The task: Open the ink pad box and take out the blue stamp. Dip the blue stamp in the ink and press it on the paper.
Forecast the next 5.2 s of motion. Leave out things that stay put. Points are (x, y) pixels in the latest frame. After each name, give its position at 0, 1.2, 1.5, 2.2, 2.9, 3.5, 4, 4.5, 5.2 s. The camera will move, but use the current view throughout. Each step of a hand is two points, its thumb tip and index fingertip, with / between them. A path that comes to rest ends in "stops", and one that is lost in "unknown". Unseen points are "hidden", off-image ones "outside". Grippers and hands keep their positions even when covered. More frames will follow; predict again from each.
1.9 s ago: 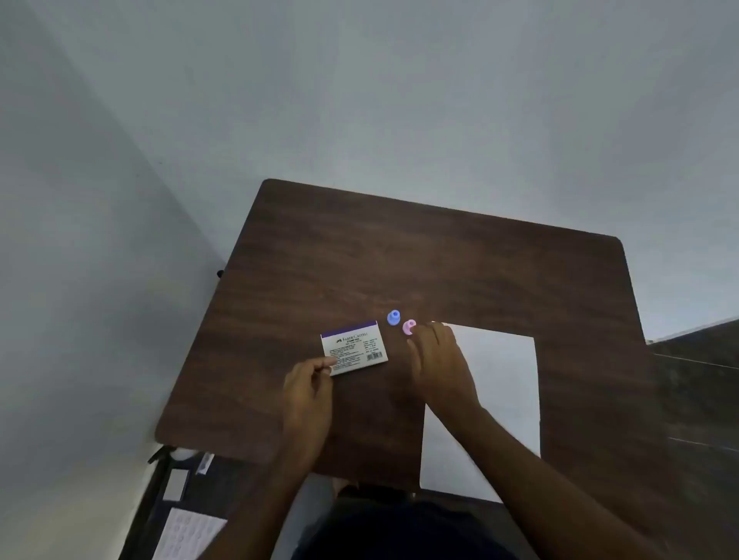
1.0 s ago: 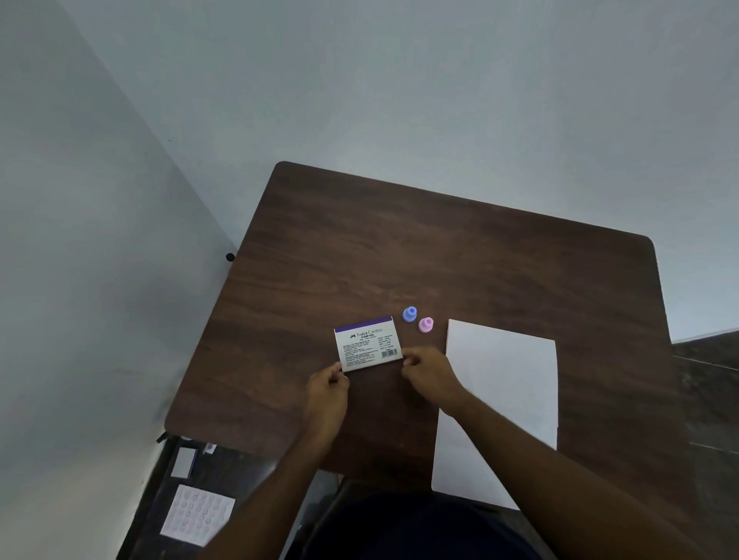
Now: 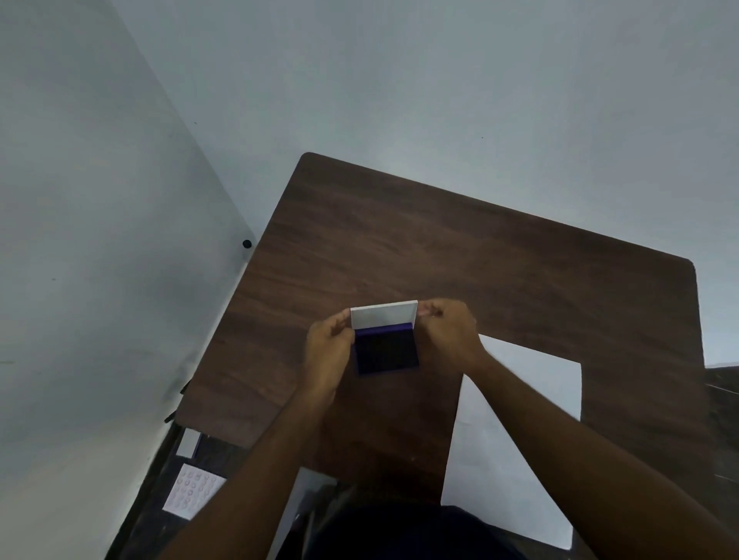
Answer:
ink pad box with white hinged lid: (385, 337) (382, 325) (382, 316) stops
small blue stamp: (431, 324) (431, 324) (431, 324) (429, 312) (426, 329) (397, 330) (377, 337) (372, 337) (400, 326)
round blue stamp cap: hidden hidden hidden (420, 313) (418, 328) (390, 330) (326, 343) (322, 352) hidden
left hand: (351, 332)/(357, 308) (350, 321)/(345, 304) (355, 325)/(360, 301) (381, 332)/(390, 315) (425, 335)/(421, 317) (392, 339)/(388, 317) (331, 351)/(323, 333) (326, 358)/(320, 343) (391, 343)/(378, 306)
right hand: (419, 312)/(414, 315) (417, 296)/(410, 296) (430, 319)/(442, 318) (427, 313)/(430, 307) (434, 330)/(423, 320) (404, 331)/(395, 321) (384, 337)/(374, 326) (381, 341)/(367, 329) (405, 328)/(382, 318)

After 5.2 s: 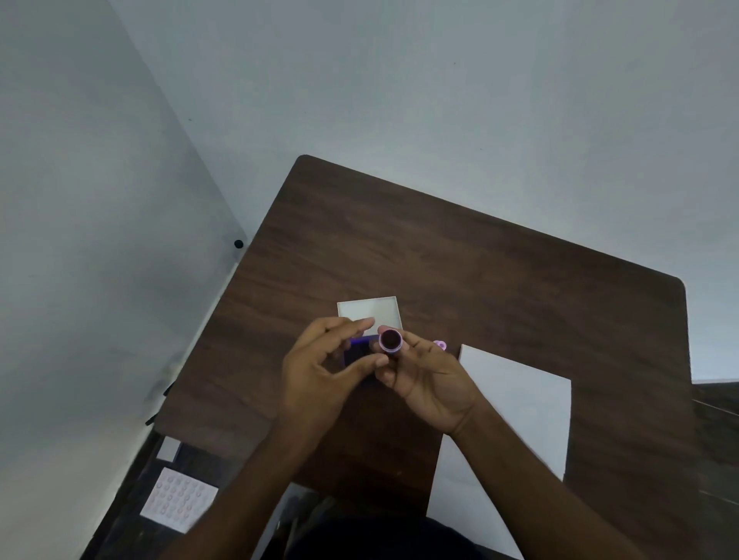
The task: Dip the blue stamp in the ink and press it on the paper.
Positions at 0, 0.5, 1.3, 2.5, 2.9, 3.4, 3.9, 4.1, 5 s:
small blue stamp: (390, 341) (403, 343) (384, 354) hidden hidden hidden (415, 347) (449, 354) (516, 361)
left hand: (380, 359)/(368, 320) (409, 358)/(394, 326) (366, 377)/(353, 340) (368, 383)/(354, 340) (368, 379)/(355, 337) (361, 388)/(355, 341) (371, 389)/(358, 338) (376, 396)/(365, 341) (458, 403)/(452, 371)
right hand: (396, 344)/(372, 331) (403, 348)/(377, 336) (385, 357)/(383, 354) (368, 375)/(367, 355) (367, 375)/(366, 354) (366, 374)/(365, 355) (421, 344)/(410, 349) (457, 356)/(436, 351) (509, 362)/(514, 359)

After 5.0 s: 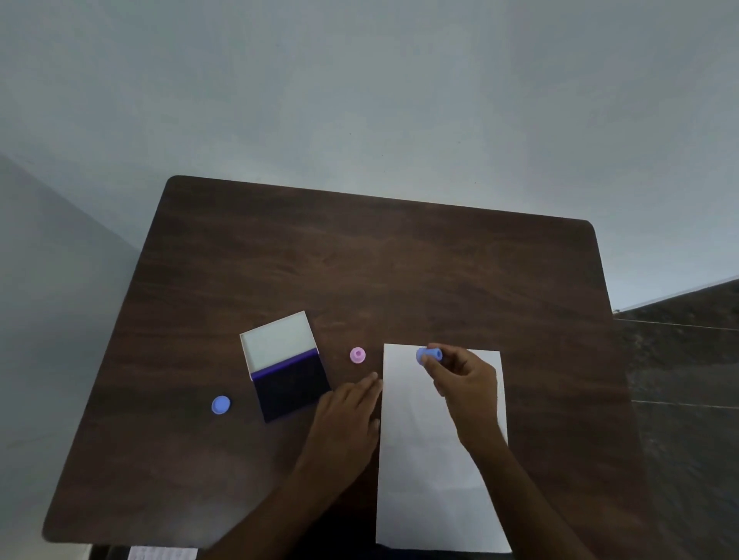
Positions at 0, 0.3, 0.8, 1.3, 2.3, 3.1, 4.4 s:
small blue stamp: (430, 354) (407, 348) (396, 350) (395, 352) (393, 353) (394, 355) (427, 377)
left hand: (382, 412)/(374, 378) (402, 412)/(387, 369) (405, 408)/(387, 367) (404, 409)/(385, 367) (399, 412)/(382, 375) (400, 411)/(383, 375) (410, 407)/(388, 367)
right hand: (422, 357)/(429, 352) (400, 351)/(409, 347) (391, 354)/(401, 348) (388, 356)/(398, 350) (386, 358)/(394, 357) (382, 353)/(394, 354) (421, 373)/(427, 375)

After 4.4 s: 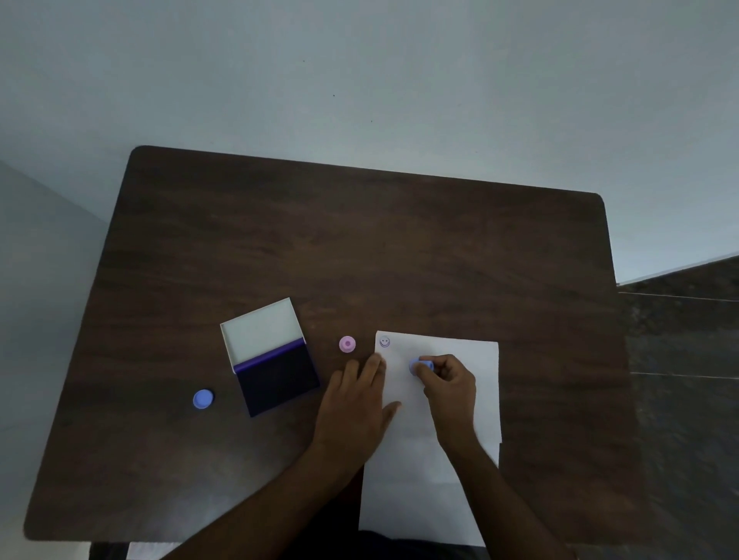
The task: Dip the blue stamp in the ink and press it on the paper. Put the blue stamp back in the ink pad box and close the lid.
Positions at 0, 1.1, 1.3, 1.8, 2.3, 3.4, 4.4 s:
small blue stamp: (421, 366) (351, 376) (318, 381) (299, 382) (279, 387) (254, 398) (341, 314)
round blue stamp cap: (203, 398) (203, 398) (203, 398) (195, 399) (222, 411) (249, 400) hidden
left hand: (403, 398)/(380, 356) (243, 422)/(248, 407) (204, 414)/(190, 395) (202, 402)/(191, 389) (231, 421)/(217, 393) (246, 416)/(233, 398) (303, 335)/(304, 323)
right hand: (414, 362)/(421, 363) (357, 368)/(345, 370) (325, 372)/(312, 376) (304, 375)/(291, 378) (280, 386)/(266, 386) (264, 389)/(261, 399) (336, 322)/(343, 318)

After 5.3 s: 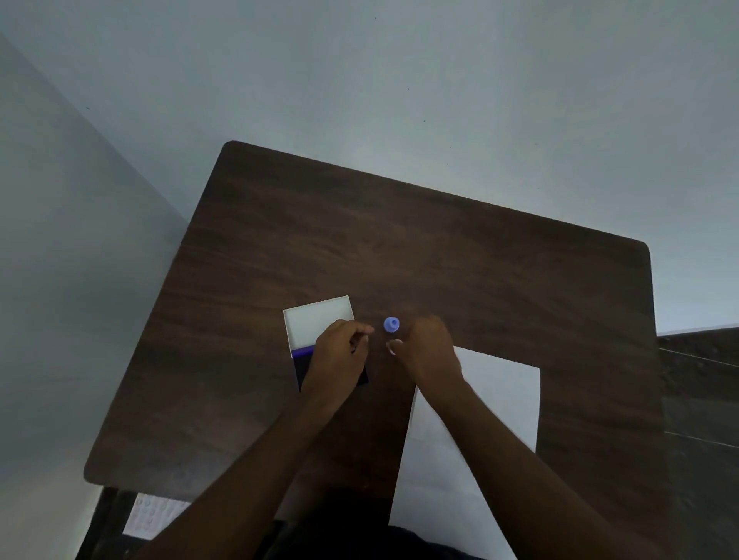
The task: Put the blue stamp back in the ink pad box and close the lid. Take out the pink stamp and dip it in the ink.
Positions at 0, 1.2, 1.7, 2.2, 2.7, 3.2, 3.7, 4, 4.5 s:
small pink stamp: (393, 349) (390, 358) (385, 358) (345, 361) (334, 366) (340, 365) stops
round pink stamp cap: hidden (379, 355) (364, 355) (274, 376) (264, 391) stops
left hand: (362, 333)/(365, 327) (389, 366)/(376, 339) (368, 369)/(362, 343) (276, 387)/(267, 369) (266, 399)/(255, 382) (341, 393)/(327, 349) (354, 389)/(338, 355) (355, 391)/(335, 352) (341, 384)/(315, 351)
right hand: (395, 338)/(403, 333) (391, 352)/(384, 351) (392, 352)/(382, 349) (352, 359)/(341, 359) (343, 363)/(328, 364) (345, 366)/(322, 355) (348, 365)/(323, 348) (349, 366)/(324, 351) (345, 362)/(335, 362)

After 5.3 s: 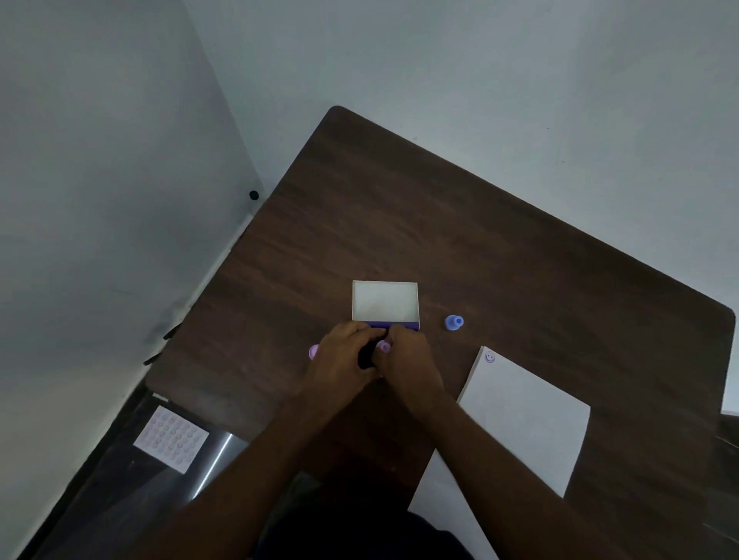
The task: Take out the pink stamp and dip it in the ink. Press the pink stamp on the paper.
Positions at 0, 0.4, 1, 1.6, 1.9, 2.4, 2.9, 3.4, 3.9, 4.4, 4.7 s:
small pink stamp: (383, 346) (382, 345) (382, 346) (383, 346) (398, 348) (428, 351) (532, 381) (549, 389) (532, 378) (511, 367) (505, 369)
left hand: (383, 364)/(378, 330) (382, 356)/(380, 338) (382, 353)/(379, 339) (381, 352)/(379, 331) (380, 378)/(377, 357) (395, 368)/(390, 329) (443, 384)/(447, 368) (472, 380)/(479, 372) (476, 366)/(471, 345) (483, 364)/(468, 348) (488, 363)/(470, 351)
right hand: (379, 338)/(388, 340) (379, 338)/(386, 337) (381, 339)/(387, 335) (380, 339)/(385, 336) (379, 337)/(386, 333) (427, 349)/(422, 353) (532, 380)/(513, 373) (549, 388)/(530, 378) (532, 371)/(526, 381) (504, 361)/(513, 371) (500, 363)/(507, 373)

